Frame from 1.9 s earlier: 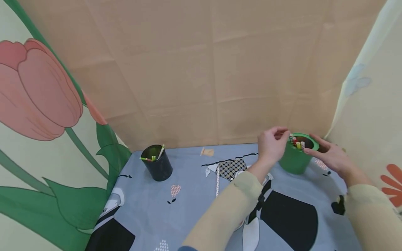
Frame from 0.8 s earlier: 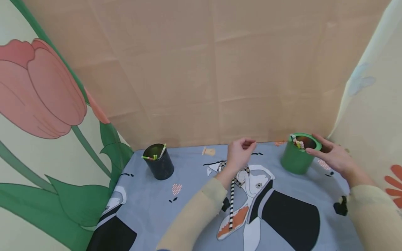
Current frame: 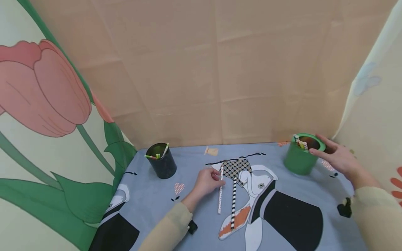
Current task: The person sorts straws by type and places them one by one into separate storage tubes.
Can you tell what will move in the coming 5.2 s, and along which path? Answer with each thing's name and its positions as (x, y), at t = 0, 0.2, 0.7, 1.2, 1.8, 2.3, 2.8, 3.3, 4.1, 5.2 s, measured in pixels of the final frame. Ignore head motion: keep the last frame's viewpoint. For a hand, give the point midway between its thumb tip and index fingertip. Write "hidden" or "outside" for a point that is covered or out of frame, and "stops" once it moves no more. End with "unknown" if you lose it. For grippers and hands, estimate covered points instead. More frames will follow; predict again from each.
white straw with small dots: (220, 190) (220, 190) (220, 190) (218, 191) (216, 190) (215, 188) (216, 188) (221, 174) (221, 163) (272, 135)
left hand: (230, 179) (230, 182) (229, 187) (227, 188) (226, 187) (225, 186) (226, 187) (231, 174) (230, 159) (279, 131)

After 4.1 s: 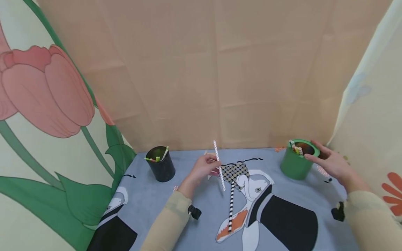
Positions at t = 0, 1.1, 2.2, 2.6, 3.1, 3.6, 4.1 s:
white straw with small dots: (220, 166) (269, 139) (297, 137) (300, 144) hidden hidden hidden
left hand: (228, 162) (276, 135) (306, 136) (307, 138) (302, 138) (281, 148) (249, 173)

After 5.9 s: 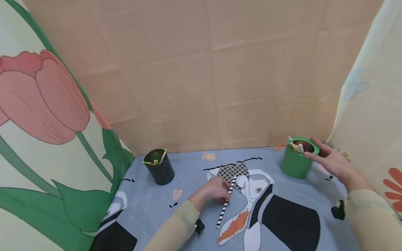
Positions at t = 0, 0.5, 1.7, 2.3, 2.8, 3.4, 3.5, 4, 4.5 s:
black-and-white striped straw: (226, 202) (228, 199) (245, 165) (262, 149) (284, 138) (293, 141) (291, 139) stops
left hand: (237, 196) (241, 192) (261, 158) (281, 141) (299, 131) (310, 135) (309, 135) (311, 137) (306, 137)

